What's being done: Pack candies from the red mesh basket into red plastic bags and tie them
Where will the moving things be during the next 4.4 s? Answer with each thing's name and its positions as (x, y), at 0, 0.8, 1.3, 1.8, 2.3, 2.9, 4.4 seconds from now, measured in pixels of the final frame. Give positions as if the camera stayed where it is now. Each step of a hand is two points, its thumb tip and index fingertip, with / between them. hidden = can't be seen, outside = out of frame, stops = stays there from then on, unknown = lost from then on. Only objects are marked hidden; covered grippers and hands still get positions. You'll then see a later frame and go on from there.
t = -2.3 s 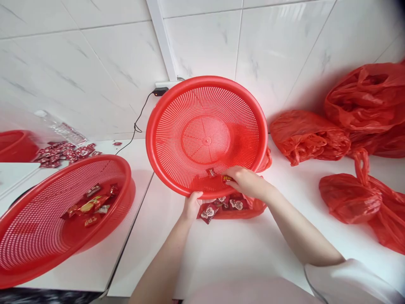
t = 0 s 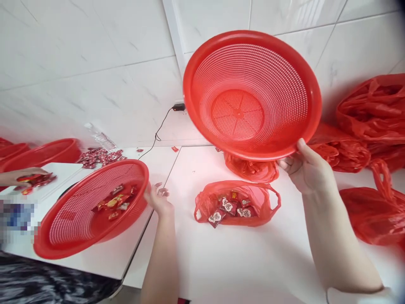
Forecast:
red mesh basket: (250, 97) (188, 125) (72, 252) (75, 216) stops
red mesh basket with assorted candies: (95, 208) (160, 173) (191, 157) stops
red plastic bag of candies: (235, 203) (235, 203) (235, 203) (235, 203) (229, 207) (234, 204) (227, 220)
left hand: (155, 185)/(150, 185) (186, 180)/(191, 180) (193, 189)/(198, 186) (196, 192)/(201, 190) (203, 212)/(191, 216) (213, 180)/(216, 169) unknown
right hand: (297, 140)/(289, 139) (265, 164)/(253, 161) (142, 232)/(144, 237) (128, 235)/(132, 211) (237, 189)/(234, 175) (257, 180)/(258, 157) (244, 197)/(232, 183)

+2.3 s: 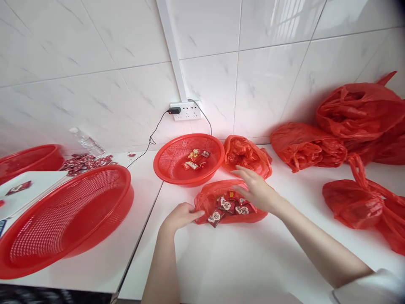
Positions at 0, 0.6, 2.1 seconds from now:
red plastic bag of candies: (230, 203) (239, 195) (234, 208)
left hand: (202, 213)/(191, 218) (216, 176)/(218, 165) unknown
right hand: (236, 186)/(232, 174) (256, 173)/(256, 153) (246, 189)/(236, 176)

